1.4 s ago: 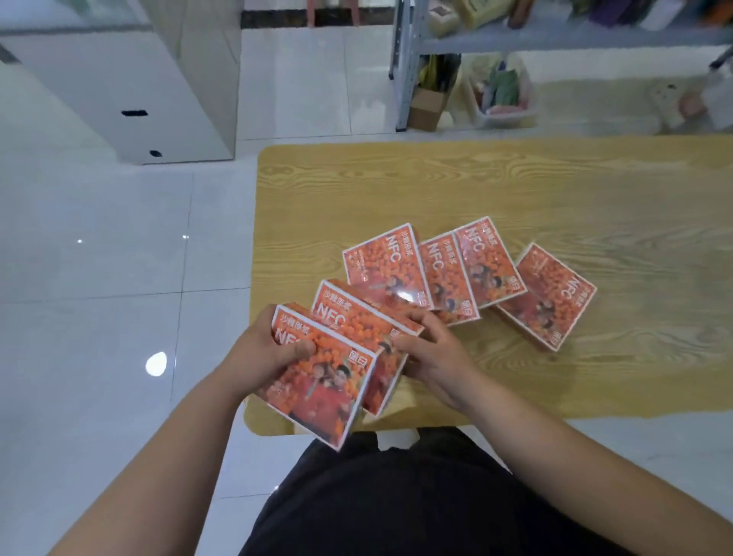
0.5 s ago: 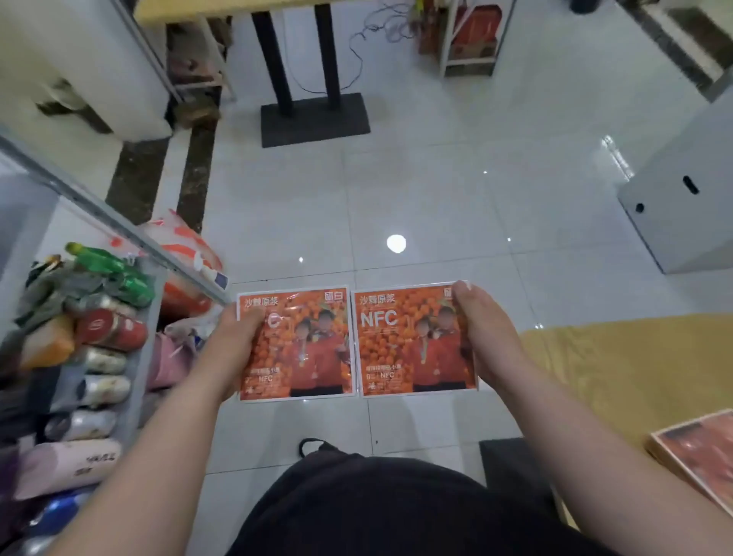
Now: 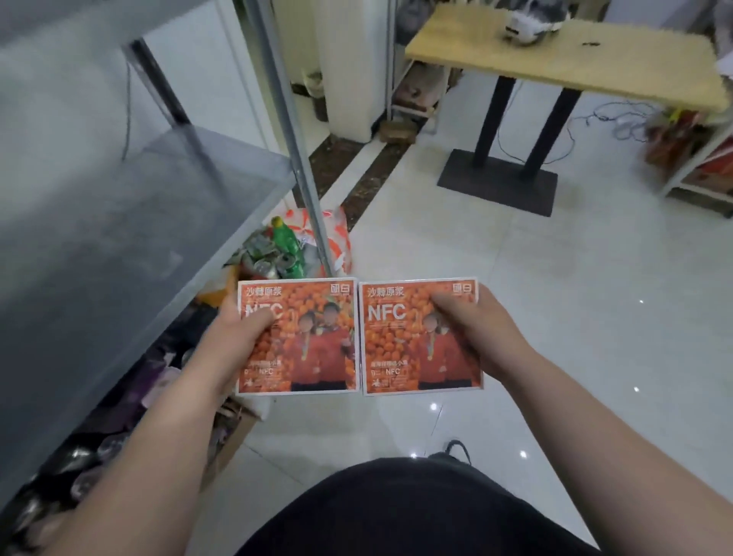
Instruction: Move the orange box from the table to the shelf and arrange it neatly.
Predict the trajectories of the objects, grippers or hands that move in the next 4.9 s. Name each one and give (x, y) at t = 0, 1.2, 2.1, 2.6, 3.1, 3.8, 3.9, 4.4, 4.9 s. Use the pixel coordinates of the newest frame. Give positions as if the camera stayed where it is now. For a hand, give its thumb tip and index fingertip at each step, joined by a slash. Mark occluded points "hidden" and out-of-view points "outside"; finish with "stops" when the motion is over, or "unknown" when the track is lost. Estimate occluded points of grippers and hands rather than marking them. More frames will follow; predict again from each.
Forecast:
orange NFC juice box: (298, 336) outside outside outside outside outside outside outside hidden
orange NFC juice box: (420, 336) outside outside outside outside outside outside outside hidden
left hand: (272, 310)/(263, 293) outside outside outside outside (50, 13)/(37, 4) (62, 9)/outside (301, 212)/(295, 197) (455, 341)/(461, 318)
right hand: (432, 293)/(426, 299) outside outside outside outside outside outside (346, 202)/(336, 202) (488, 347)/(484, 335)

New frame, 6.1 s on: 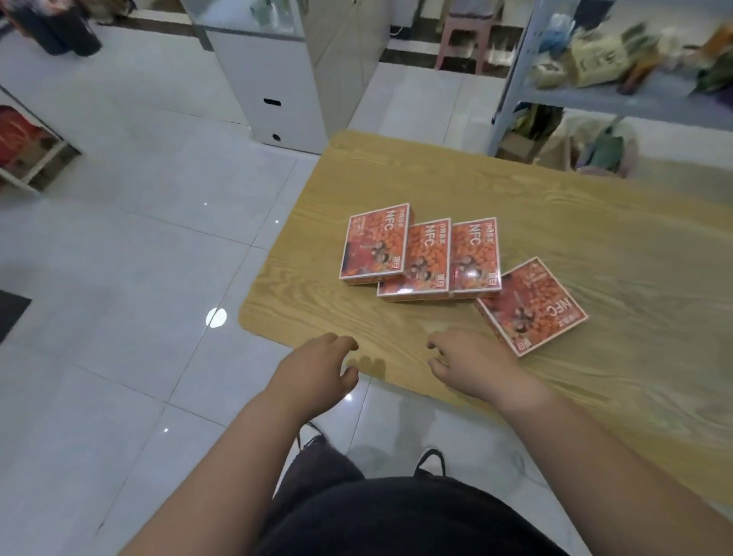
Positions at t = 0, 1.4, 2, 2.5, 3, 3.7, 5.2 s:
orange NFC juice box: (376, 243) (340, 267) (174, 387) outside outside hidden hidden
orange NFC juice box: (421, 260) (406, 265) (302, 321) (20, 444) outside hidden hidden
left hand: (354, 361)/(356, 341) (337, 250)/(333, 246) (136, 376)/(139, 372) outside outside unknown
right hand: (431, 356)/(428, 342) (428, 254)/(439, 258) (320, 264)/(317, 277) outside/(0, 409) outside unknown

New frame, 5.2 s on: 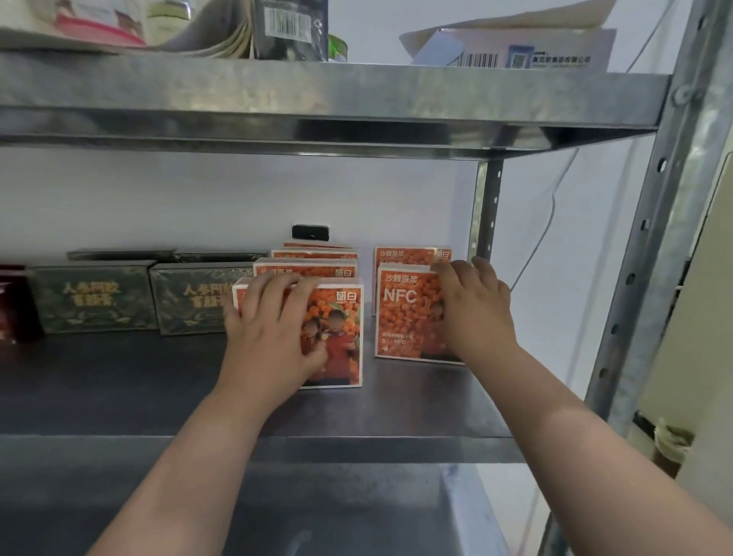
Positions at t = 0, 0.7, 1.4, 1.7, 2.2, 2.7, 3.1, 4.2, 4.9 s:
orange NFC juice box: (426, 315) (413, 295) (412, 294) (415, 296) (415, 296) (415, 296) hidden hidden hidden
left hand: (320, 347)/(313, 283) (319, 340)/(311, 276) (305, 329)/(296, 287) (323, 369)/(326, 373) (339, 459)/(339, 400) outside outside unknown
right hand: (444, 316)/(442, 268) (431, 285)/(431, 247) (417, 305)/(424, 261) (404, 358)/(399, 343) (401, 479)/(420, 411) outside outside unknown

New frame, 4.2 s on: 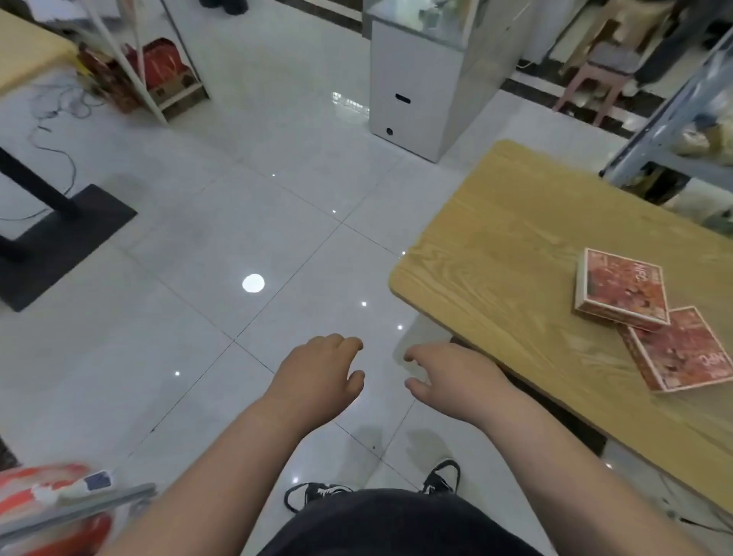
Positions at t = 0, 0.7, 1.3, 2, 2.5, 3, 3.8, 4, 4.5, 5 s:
orange NFC juice box: (624, 288) (624, 288) (632, 282) (587, 302) (607, 356) (585, 376) (394, 388) (305, 396) (115, 469) outside
orange NFC juice box: (680, 350) (680, 350) (692, 348) (688, 386) (682, 399) (663, 414) (488, 346) (391, 327) (181, 339) outside
left hand: (363, 361)/(363, 336) (571, 357)/(568, 336) (629, 301)/(626, 288) (606, 339)/(591, 318) (631, 384)/(599, 348) (595, 365)/(557, 355) (364, 390)/(363, 377) (274, 407)/(268, 396) (65, 500)/(58, 500) outside
right hand: (405, 372)/(403, 347) (609, 378)/(600, 361) (652, 348)/(687, 340) (694, 413)/(696, 368) (706, 422)/(717, 382) (698, 417)/(697, 417) (509, 329)/(505, 319) (393, 316)/(398, 307) (162, 329)/(179, 315) outside

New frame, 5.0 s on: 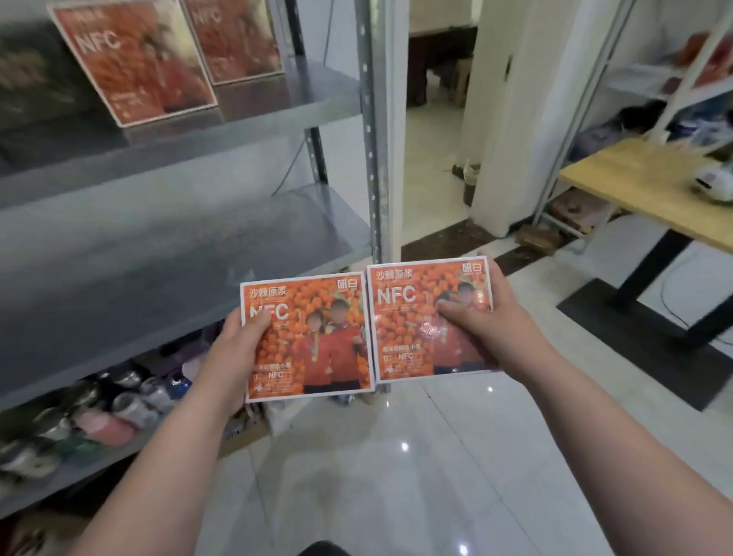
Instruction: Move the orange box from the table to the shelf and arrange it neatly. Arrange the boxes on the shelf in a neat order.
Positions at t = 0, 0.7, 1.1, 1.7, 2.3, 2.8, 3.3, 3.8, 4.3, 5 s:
orange NFC juice box: (308, 336) (141, 97) (211, 35) (244, 16) (254, 28) (251, 13) (247, 7) (214, 24) hidden hidden
orange NFC juice box: (434, 319) (288, 62) outside outside outside outside outside outside hidden hidden
left hand: (268, 310)/(270, 306) (91, 92)/(87, 74) (175, 33)/(165, 13) (236, 42)/outside (236, 64)/outside (240, 56)/(214, 8) (207, 110)/(200, 115) outside outside outside
right hand: (437, 304)/(472, 252) (296, 25)/outside outside outside outside outside (221, 25)/(209, 2) (39, 151)/(34, 161) outside outside

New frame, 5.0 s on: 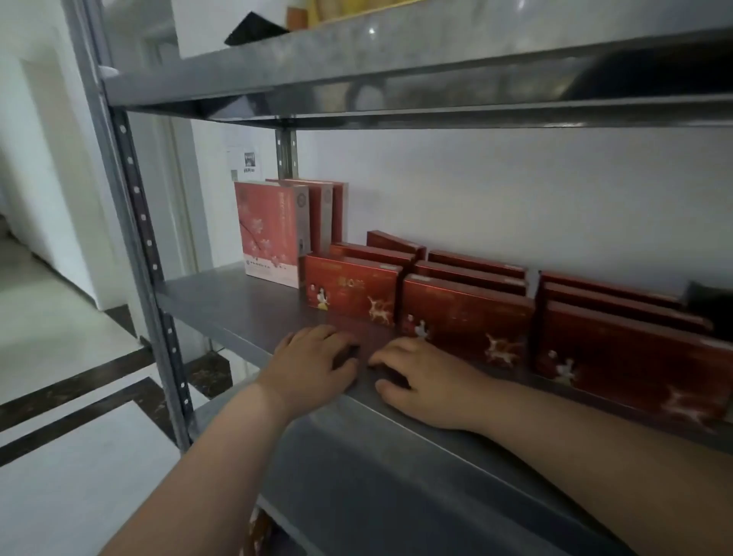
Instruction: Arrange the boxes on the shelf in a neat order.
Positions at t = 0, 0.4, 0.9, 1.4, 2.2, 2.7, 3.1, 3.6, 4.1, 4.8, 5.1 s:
pink cherry blossom box: (270, 233) (270, 233) (274, 236) (281, 242) stops
pink cherry blossom box: (317, 216) (317, 216) (317, 216) (317, 216) (317, 216) (301, 188) stops
pink cherry blossom box: (338, 212) (338, 212) (338, 212) (338, 212) (318, 185) (301, 177) stops
left hand: (356, 360)/(359, 342) (271, 315)/(286, 310) (259, 191)/(268, 173) (284, 180)/(293, 187) (280, 176)/(289, 191) (267, 193)/(276, 184) (270, 219)/(272, 185) (271, 216)/(273, 183) (297, 215)/(283, 186) (293, 212)/(275, 188) (289, 207)/(278, 179)
right hand: (372, 382)/(366, 358) (277, 331)/(280, 316) (292, 212)/(290, 209) (336, 180)/(336, 172) (329, 182)/(333, 181) (314, 182)/(317, 184) (312, 193)/(323, 184) (317, 182)/(322, 184) (316, 181)/(320, 183) (317, 182)/(322, 182) (315, 179)/(317, 177)

